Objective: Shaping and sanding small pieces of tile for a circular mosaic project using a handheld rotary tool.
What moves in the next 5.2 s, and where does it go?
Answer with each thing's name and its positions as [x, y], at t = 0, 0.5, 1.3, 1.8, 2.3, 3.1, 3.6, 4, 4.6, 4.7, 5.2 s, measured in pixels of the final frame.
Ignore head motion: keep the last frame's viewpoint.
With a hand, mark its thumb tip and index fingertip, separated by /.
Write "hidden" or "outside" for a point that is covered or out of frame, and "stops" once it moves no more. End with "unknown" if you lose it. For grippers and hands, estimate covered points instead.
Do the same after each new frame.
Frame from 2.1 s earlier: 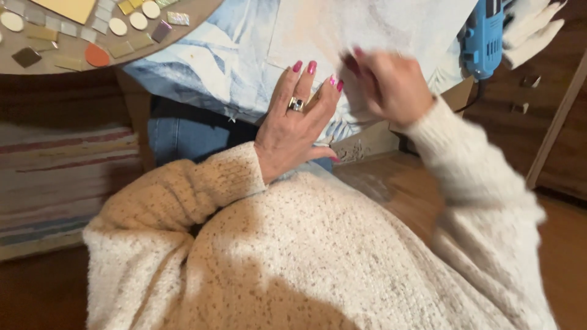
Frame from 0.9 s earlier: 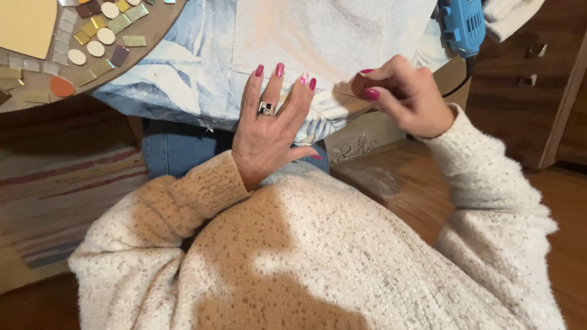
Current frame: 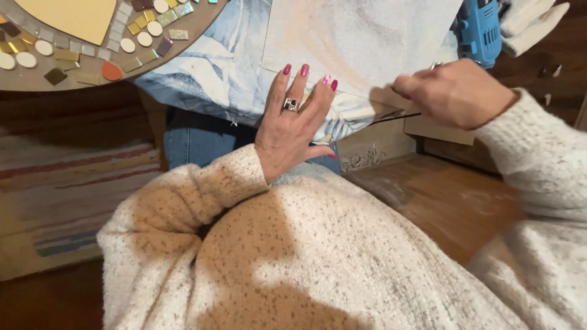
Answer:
small brown petal-shaped tile: [382, 88] [385, 87] [396, 95] [402, 99] [383, 97] [384, 105] [372, 103] [369, 86] [373, 64] [371, 61] [339, 28]
left hand: [336, 155]/[330, 84] [335, 154]/[331, 87] [330, 152]/[328, 85] [335, 154]/[330, 84] [358, 134]/[372, 78] [390, 88]/[376, 107] [389, 73]/[374, 98] [369, 99]/[358, 108] [345, 136]/[346, 80] [347, 139]/[345, 80] [342, 137]/[336, 77]
right hand: [413, 92]/[405, 87] [395, 97]/[399, 84] outside [417, 102]/[407, 97] [388, 109]/[392, 98] [378, 108]/[378, 97] [377, 111]/[383, 107] [367, 100]/[376, 94] [374, 76]/[382, 66] [373, 76]/[381, 66] [339, 42]/[343, 13]

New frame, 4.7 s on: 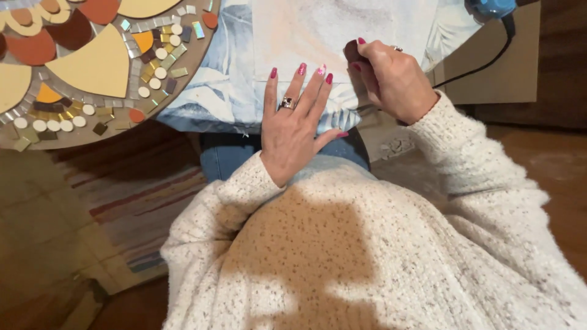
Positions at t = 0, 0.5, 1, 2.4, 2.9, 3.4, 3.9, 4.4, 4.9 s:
small brown petal-shaped tile: [351, 52] [311, 31] outside [264, 17] [275, 14] [314, 38] [347, 55] [360, 55] [375, 56]
left hand: [347, 134]/[330, 78] [342, 133]/[321, 77] [306, 137]/[286, 78] [305, 147]/[279, 80] [326, 144]/[303, 74] [336, 130]/[314, 64] [335, 133]/[314, 63] [333, 135]/[313, 64] [340, 134]/[319, 60]
right hand: [359, 66]/[361, 55] [315, 44]/[309, 17] [262, 6]/outside [284, 48]/[262, 11] [288, 35]/outside [313, 42]/[311, 29] [355, 63]/[348, 48] [350, 57]/[335, 41] [385, 65]/[372, 38]

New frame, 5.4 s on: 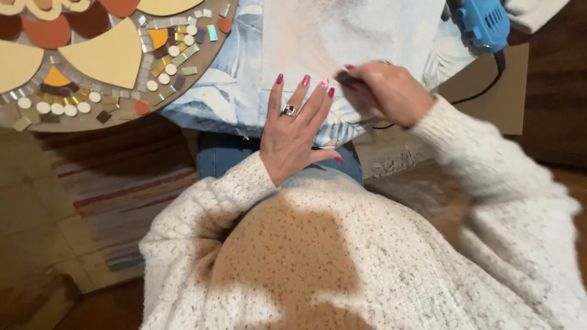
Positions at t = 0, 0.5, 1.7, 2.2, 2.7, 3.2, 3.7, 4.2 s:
small brown petal-shaped tile: [344, 78] [361, 82] [377, 85] [375, 75] [313, 1] [390, 81] [350, 73] [351, 83]
left hand: [345, 158]/[331, 90] [339, 154]/[326, 88] [357, 123]/[358, 71] [358, 124]/[358, 74] [351, 134]/[347, 86] [359, 133]/[346, 85] [356, 89]/[355, 79] [346, 90]/[345, 79]
right hand: [352, 84]/[350, 70] [369, 89]/[371, 81] [390, 94]/[385, 80] [387, 85]/[386, 70] [322, 16]/[329, 17] [415, 94]/[398, 79] [357, 87]/[360, 78] [357, 85]/[352, 80]

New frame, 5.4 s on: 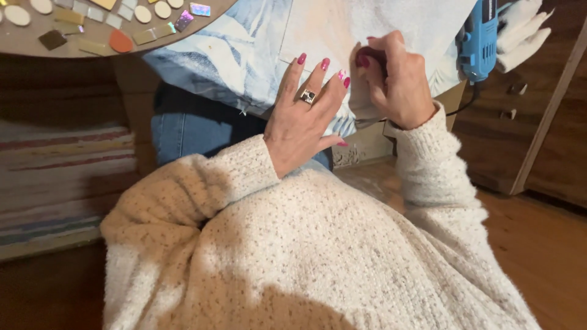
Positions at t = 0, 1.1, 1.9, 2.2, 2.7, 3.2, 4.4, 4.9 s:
small brown petal-shaped tile: [365, 56] [365, 66] outside [326, 22] [344, 45] [340, 38] [340, 49] [335, 42]
left hand: [347, 141]/[343, 79] [339, 148]/[334, 73] [314, 141]/[301, 56] [317, 140]/[309, 43] [318, 150]/[310, 59] [318, 146]/[308, 56] [318, 141]/[310, 58] [318, 138]/[311, 55]
right hand: [369, 60]/[373, 42] [368, 65]/[364, 52] [298, 6]/outside [323, 33]/[324, 21] [338, 56]/[343, 55] [338, 56]/[337, 44] [342, 58]/[336, 45] [340, 52]/[334, 39]

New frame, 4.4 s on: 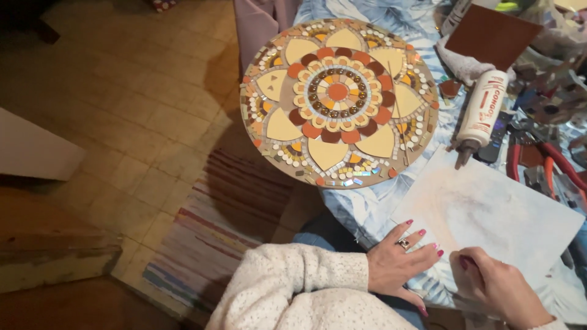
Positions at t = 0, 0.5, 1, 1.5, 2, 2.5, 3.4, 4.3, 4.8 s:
small brown petal-shaped tile: [464, 261] [461, 256] [451, 242] [444, 226] [482, 253] [473, 259] [469, 269] [489, 288] [475, 273]
left hand: [425, 311]/[436, 252] [426, 310]/[438, 251] [425, 310]/[436, 252] [426, 313]/[439, 254] [458, 278]/[462, 247] [466, 254]/[455, 259] [458, 279]/[464, 268] [439, 299]/[455, 267] [431, 308]/[443, 267]
right hand: [465, 269]/[461, 257] [465, 264]/[461, 254] [453, 258]/[452, 245] [443, 242]/[446, 232] [485, 262]/[493, 248] [475, 263]/[476, 255] [482, 274]/[481, 265] [494, 295]/[500, 282] unknown

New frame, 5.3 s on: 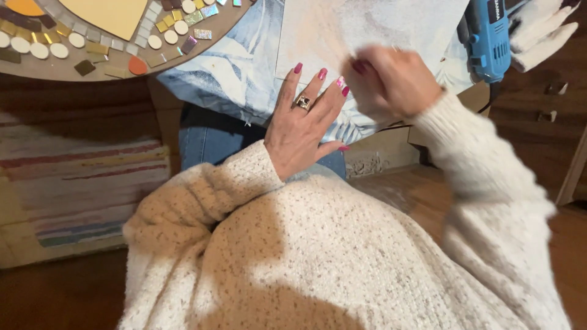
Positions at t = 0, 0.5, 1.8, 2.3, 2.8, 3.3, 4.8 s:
small brown petal-shaped tile: [357, 66] [392, 94] [366, 73] [381, 87] [335, 28] [418, 91] hidden
left hand: [346, 145]/[342, 89] [346, 151]/[344, 87] [345, 153]/[343, 90] [344, 152]/[340, 87] [348, 154]/[338, 90] [349, 153]/[342, 86] [341, 156]/[340, 89]
right hand: [363, 67]/[362, 58] [396, 95]/[394, 82] [363, 71]/[380, 78] [380, 76]/[399, 90] [333, 19]/[336, 23] [413, 94]/[413, 106] [336, 29]/[347, 30]

